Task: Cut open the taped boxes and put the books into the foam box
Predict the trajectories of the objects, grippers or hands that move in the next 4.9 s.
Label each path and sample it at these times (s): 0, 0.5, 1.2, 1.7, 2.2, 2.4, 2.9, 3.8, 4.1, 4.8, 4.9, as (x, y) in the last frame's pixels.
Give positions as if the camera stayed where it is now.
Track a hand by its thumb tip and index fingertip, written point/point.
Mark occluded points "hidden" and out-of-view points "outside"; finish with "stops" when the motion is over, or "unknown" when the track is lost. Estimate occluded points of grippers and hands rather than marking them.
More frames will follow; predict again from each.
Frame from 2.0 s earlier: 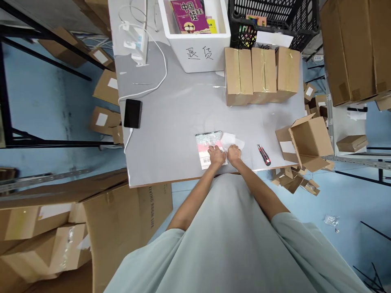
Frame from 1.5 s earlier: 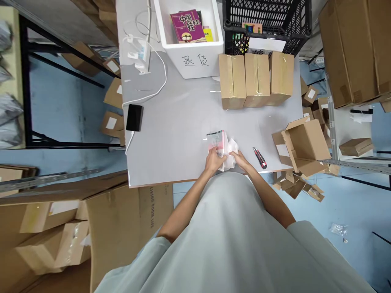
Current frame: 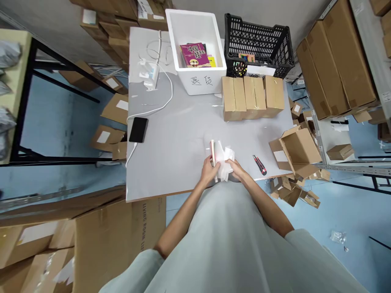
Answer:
pink and white book: (214, 153) (210, 163) (211, 160) (211, 160) (211, 160) (211, 160) (209, 163) (207, 157) (210, 157) (221, 152) (222, 151)
white wrapping sheet: (225, 161) (252, 159) (258, 156) (295, 157) (287, 149) (292, 152) stops
left hand: (217, 163)/(214, 156) (201, 165)/(201, 163) (254, 161)/(250, 158) (295, 164)/(292, 158) (279, 144)/(269, 150) (234, 145)/(230, 151) (198, 169)/(197, 169) (200, 157)/(201, 156) (199, 155)/(202, 153) (214, 155)/(211, 146) (214, 154)/(211, 144)
right hand: (224, 162)/(223, 161) (253, 159)/(253, 157) (263, 160)/(270, 149) (289, 168)/(298, 156) (287, 155)/(289, 155) (292, 153)/(295, 151) unknown

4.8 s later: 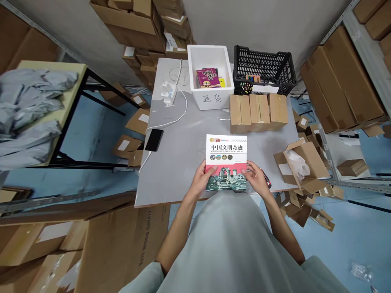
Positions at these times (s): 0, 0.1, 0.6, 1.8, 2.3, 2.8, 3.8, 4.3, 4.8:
pink and white book: (226, 163) (226, 161) (226, 151) (214, 89) (220, 127) (223, 137) (226, 150) (227, 146) (225, 162)
left hand: (219, 165)/(217, 156) (219, 164)/(217, 154) (218, 164)/(219, 154) (196, 101)/(195, 99) (214, 126)/(223, 128) (205, 137)/(207, 130) (216, 149)/(209, 138) (211, 157)/(209, 149) (200, 155)/(200, 160)
right hand: (240, 171)/(241, 162) (242, 170)/(241, 163) (240, 159)/(239, 151) (231, 106)/(235, 101) (221, 148)/(218, 148) (238, 152)/(234, 145) (235, 160)/(232, 149) (243, 158)/(240, 152) (248, 156)/(244, 155)

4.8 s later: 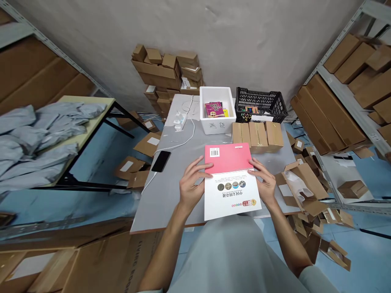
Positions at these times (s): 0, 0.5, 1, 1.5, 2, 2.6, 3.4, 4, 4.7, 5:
pink and white book: (230, 180) (230, 169) (226, 174) (228, 176) (236, 175) (233, 174) (238, 182) (230, 175) (219, 135) (214, 110)
left hand: (210, 174)/(210, 178) (214, 172)/(214, 172) (230, 175)/(234, 172) (218, 173)/(214, 172) (219, 173)/(228, 172) (216, 170)/(215, 166) (213, 184)/(217, 190) (211, 167)/(212, 165) (208, 136)/(206, 130) (204, 115)/(198, 110)
right hand: (250, 174)/(247, 174) (248, 168)/(245, 166) (232, 179)/(227, 184) (245, 180)/(244, 176) (241, 172)/(236, 173) (259, 170)/(240, 178) (246, 180)/(246, 173) (237, 175)/(237, 176) (224, 139)/(227, 135) (226, 120)/(228, 117)

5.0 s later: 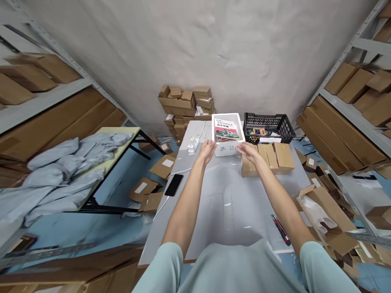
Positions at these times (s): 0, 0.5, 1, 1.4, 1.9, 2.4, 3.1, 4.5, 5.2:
white wrapping sheet: (318, 214) (318, 214) (322, 210) (328, 215) (372, 213) hidden hidden hidden hidden
open cardboard box: (321, 216) (321, 216) (324, 210) (329, 215) (368, 211) (340, 193) hidden hidden hidden
taped cardboard box: (283, 157) (283, 157) (283, 157) (283, 157) (283, 157) (283, 157) (283, 157) (284, 153) (287, 189)
left hand: (218, 142)/(212, 137) (257, 196)/(253, 201) (307, 208)/(297, 205) (319, 225)/(310, 224) (349, 243)/(338, 237) (279, 213)/(272, 212) (249, 172)/(240, 167) (285, 167)/(280, 162) (275, 191)/(271, 183)
right hand: (237, 145)/(240, 142) (282, 209)/(278, 207) unknown

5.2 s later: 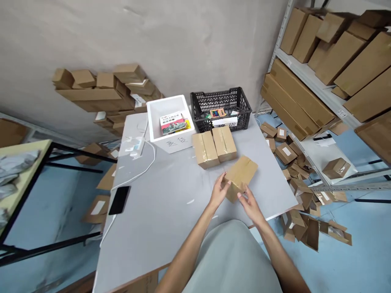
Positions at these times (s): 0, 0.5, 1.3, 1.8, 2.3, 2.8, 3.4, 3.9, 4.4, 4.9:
taped cardboard box: (240, 177) (195, 208) (190, 215) (191, 211) (191, 211) (191, 211) (191, 213) (193, 222) (193, 212) (192, 215)
taped cardboard box: (224, 143) (224, 143) (224, 143) (223, 143) (233, 142) (241, 138) stops
taped cardboard box: (205, 149) (205, 149) (205, 149) (204, 149) (215, 147) (223, 143) stops
left hand: (230, 181)/(227, 172) (180, 212)/(181, 200) (180, 204)/(171, 195) (199, 161)/(195, 157) (210, 159)/(208, 155) (216, 160)/(212, 158) (166, 230)/(171, 225) (172, 239)/(171, 227) (175, 230)/(176, 216) (179, 241)/(179, 227)
right hand: (238, 194)/(240, 183) (186, 230)/(191, 214) (216, 197)/(220, 192) (231, 150)/(235, 146) (242, 151)/(243, 148) (243, 156)/(243, 156) (216, 227)/(218, 208) (211, 218)/(214, 208) (212, 209)/(214, 201) (208, 228)/(211, 212)

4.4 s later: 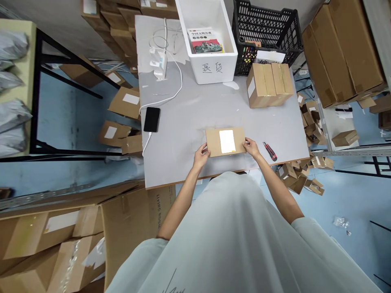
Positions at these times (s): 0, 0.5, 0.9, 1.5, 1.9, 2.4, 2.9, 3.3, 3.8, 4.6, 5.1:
taped cardboard box: (225, 141) (226, 142) (229, 144) (231, 143) (231, 142) (233, 141) (231, 140) (232, 137) (234, 141) (246, 139) (228, 144)
left hand: (210, 151)/(208, 142) (215, 159)/(211, 151) (212, 154)/(207, 147) (219, 154)/(209, 146) (221, 160)/(215, 151) (221, 152)/(214, 144) (222, 159)/(215, 150) (219, 154)/(211, 146) (218, 150)/(214, 143) (235, 140)/(229, 135) (219, 155)/(212, 158)
right hand: (242, 142)/(241, 138) (241, 153)/(240, 145) (249, 146)/(248, 140) (249, 147)/(248, 141) (247, 153)/(246, 146) (250, 144)/(248, 138) (247, 150)/(246, 145) (251, 146)/(248, 141) (250, 142)/(248, 135) (264, 132)/(258, 136) (242, 117)/(235, 126)

